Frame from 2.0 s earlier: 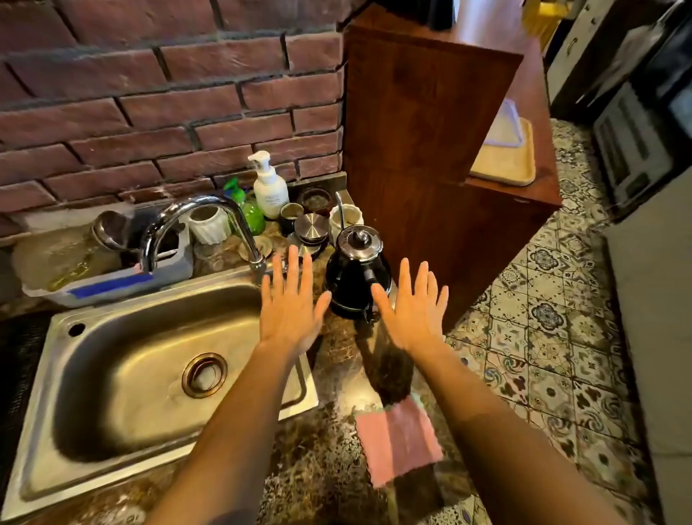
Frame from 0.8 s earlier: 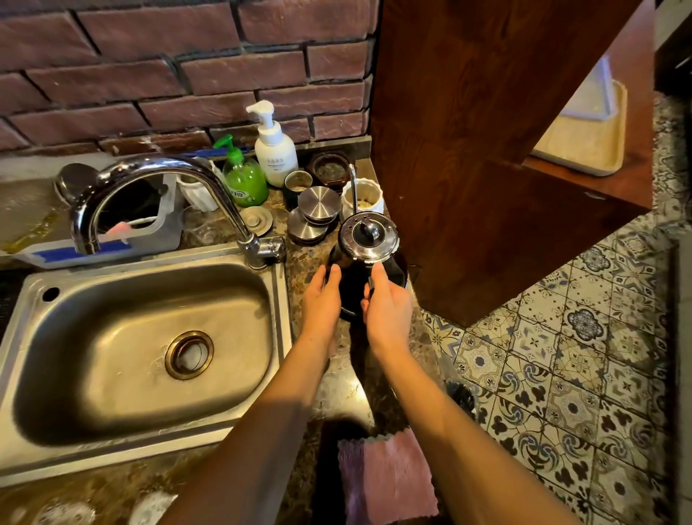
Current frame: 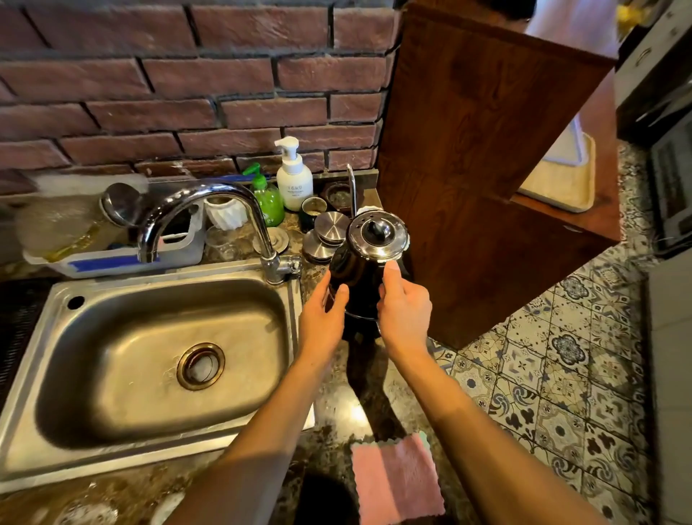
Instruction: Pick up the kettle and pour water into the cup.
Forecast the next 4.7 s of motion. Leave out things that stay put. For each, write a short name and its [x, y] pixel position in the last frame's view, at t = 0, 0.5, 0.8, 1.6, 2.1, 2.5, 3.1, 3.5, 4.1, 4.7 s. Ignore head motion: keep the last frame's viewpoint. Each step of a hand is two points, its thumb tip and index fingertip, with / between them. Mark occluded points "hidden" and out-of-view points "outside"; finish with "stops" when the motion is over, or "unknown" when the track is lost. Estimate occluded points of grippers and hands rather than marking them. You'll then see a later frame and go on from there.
black gooseneck kettle: [369, 267] [358, 299] [351, 342] outside outside outside outside outside outside outside
left hand: [345, 286]/[327, 270] [333, 317]/[313, 294] [326, 359]/[305, 328] outside outside outside outside outside outside outside
right hand: [389, 260]/[389, 308] [386, 294]/[376, 345] [378, 343]/[384, 415] outside outside outside outside outside outside outside

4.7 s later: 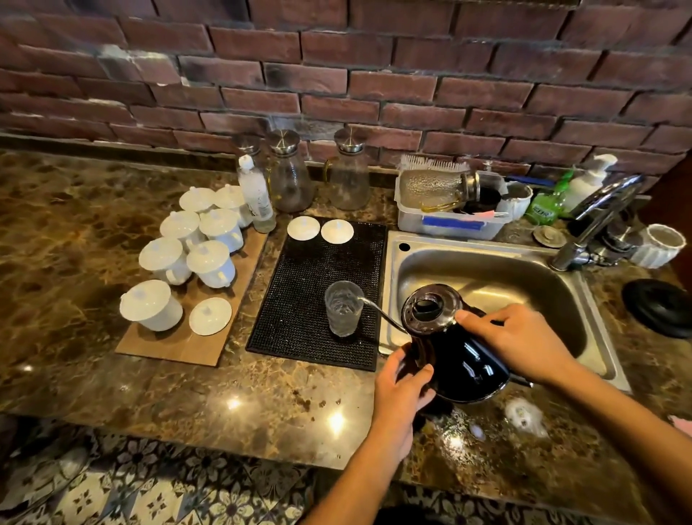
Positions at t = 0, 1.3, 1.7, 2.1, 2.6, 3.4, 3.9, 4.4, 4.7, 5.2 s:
black gooseneck kettle: [453, 346] [450, 332] [452, 335] [456, 335] [457, 329] [458, 321] [457, 312] [460, 308] stops
left hand: [430, 370]/[416, 348] [429, 360]/[419, 341] [434, 365]/[422, 343] [439, 364]/[428, 344] [442, 363]/[428, 341] [443, 357]/[432, 335] [444, 348]/[433, 327] [446, 347]/[434, 326] [447, 346]/[436, 325] [450, 346]/[440, 327]
right hand: [458, 312]/[476, 345] [431, 294]/[476, 324] [431, 299]/[479, 329] [433, 298]/[482, 327] [433, 294]/[487, 325] [428, 285]/[490, 311] [428, 277]/[489, 300] [427, 271]/[487, 293] stops

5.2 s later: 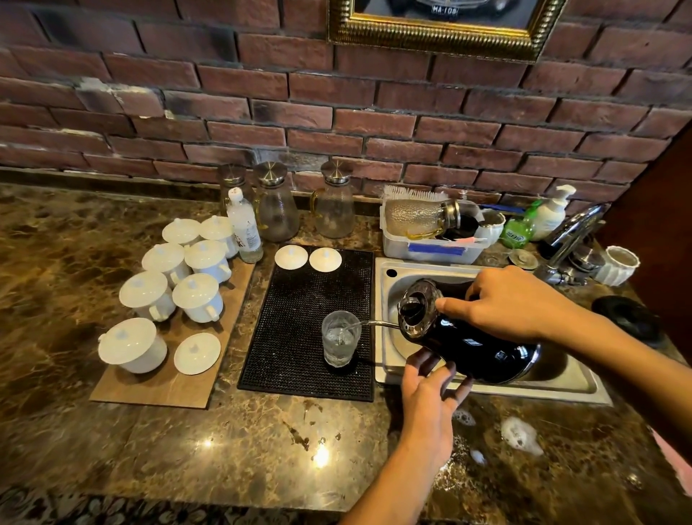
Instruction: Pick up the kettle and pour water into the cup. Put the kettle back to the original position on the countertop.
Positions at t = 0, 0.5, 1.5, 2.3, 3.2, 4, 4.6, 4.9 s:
black gooseneck kettle: [467, 333] [461, 339] [442, 383] [439, 388] [623, 419] outside outside outside
left hand: [454, 373]/[443, 354] [445, 376]/[435, 356] [419, 406]/[411, 383] [407, 397]/[409, 365] [607, 427]/[592, 394] outside outside outside
right hand: [432, 298]/[490, 319] [426, 305]/[482, 324] [442, 357]/[481, 397] [462, 374]/[481, 428] outside outside outside outside

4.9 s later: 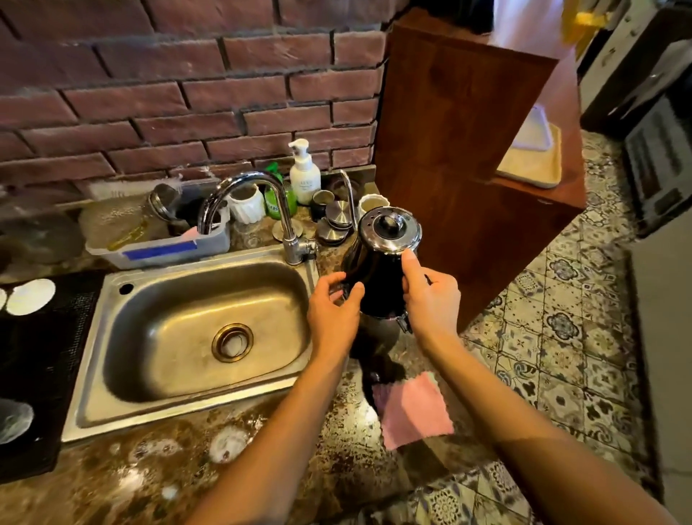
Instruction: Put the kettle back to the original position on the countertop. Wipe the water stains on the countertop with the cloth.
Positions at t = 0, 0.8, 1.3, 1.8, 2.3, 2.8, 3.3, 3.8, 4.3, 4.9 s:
black gooseneck kettle: [381, 265] [390, 255] [387, 252] [387, 251] [385, 257] stops
pink cloth: [413, 410] [413, 410] [413, 410] [413, 410] [413, 410] [412, 409] [382, 394] [272, 498] [276, 443] [283, 422]
left hand: [359, 282]/[347, 271] [390, 272]/[364, 262] [384, 269]/[361, 255] [383, 268]/[358, 252] [397, 376]/[380, 365] [401, 414]/[398, 417] [379, 399]/[374, 407] [236, 513]/outside outside/[177, 519] outside/[74, 495]
right hand: [408, 250]/[413, 300] [403, 248]/[410, 280] [397, 243]/[401, 274] [398, 242]/[393, 277] [405, 341]/[409, 322] [429, 393]/[431, 391] [407, 364]/[379, 395] [293, 469]/[261, 473] [275, 433]/[262, 442] [257, 448]/[281, 410]

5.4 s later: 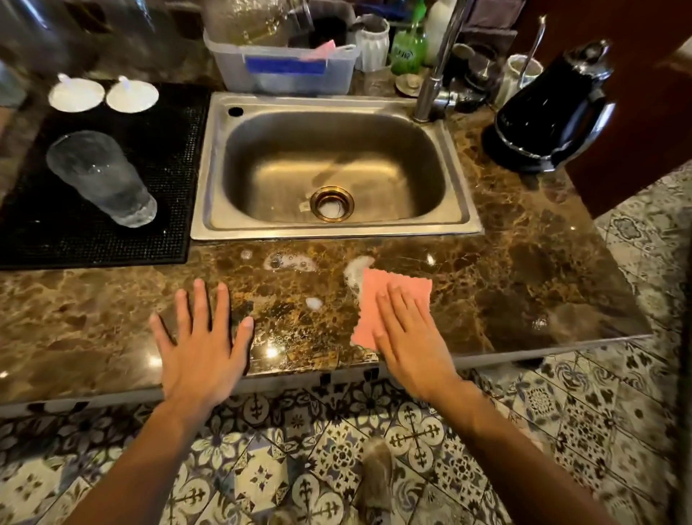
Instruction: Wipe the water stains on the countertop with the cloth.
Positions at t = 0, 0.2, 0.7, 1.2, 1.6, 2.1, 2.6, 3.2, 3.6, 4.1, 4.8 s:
pink cloth: [391, 310] [453, 288] [376, 318] [504, 285] [382, 330] [470, 290] [429, 314] [328, 326] [447, 268] [336, 260] [341, 211]
left hand: [246, 317]/[219, 283] [246, 319]/[220, 283] [244, 319]/[218, 282] [246, 319]/[219, 284] [243, 319]/[215, 283] [244, 318]/[214, 282] [245, 318]/[216, 283] [242, 319]/[215, 283] [239, 319]/[216, 285] [205, 315]/[193, 279] [203, 313]/[190, 279]
right hand: [380, 325]/[383, 290] [439, 296]/[442, 268] [365, 339]/[366, 298] [491, 290]/[501, 269] [375, 361]/[372, 318] [455, 303]/[455, 275] [456, 307]/[441, 296] [334, 337]/[322, 331] [462, 252]/[450, 248] [339, 265]/[334, 267] [340, 212]/[333, 214]

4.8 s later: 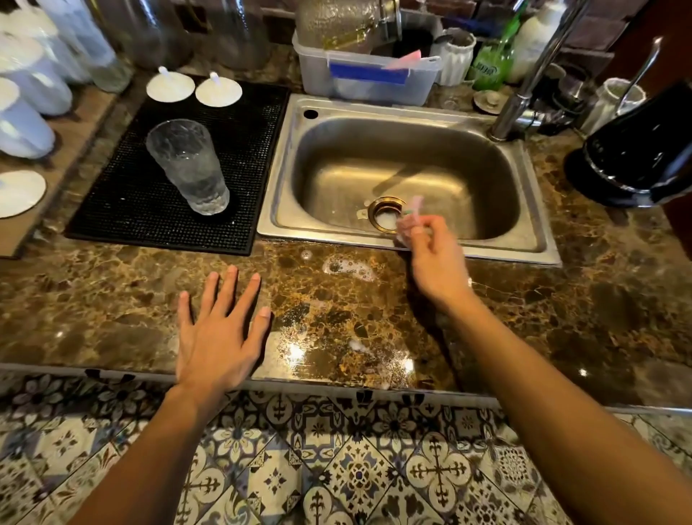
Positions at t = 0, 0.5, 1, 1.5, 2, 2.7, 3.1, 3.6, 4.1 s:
pink cloth: [411, 224] [348, 323] [292, 230] [363, 306] [342, 271] [418, 279] [308, 411] [568, 374] [295, 358]
left hand: [261, 308]/[252, 273] [260, 307]/[249, 272] [253, 305]/[245, 272] [248, 307]/[241, 272] [251, 305]/[242, 273] [251, 304]/[243, 274] [248, 305]/[242, 275] [248, 307]/[242, 277] [241, 304]/[243, 276]
right hand: [413, 224]/[404, 226] [361, 314]/[345, 311] [302, 225]/[299, 226] [377, 287]/[359, 295] [346, 279]/[338, 278] [420, 282]/[405, 279] [333, 402]/[313, 411] [584, 375]/[560, 366] [305, 359]/[289, 351]

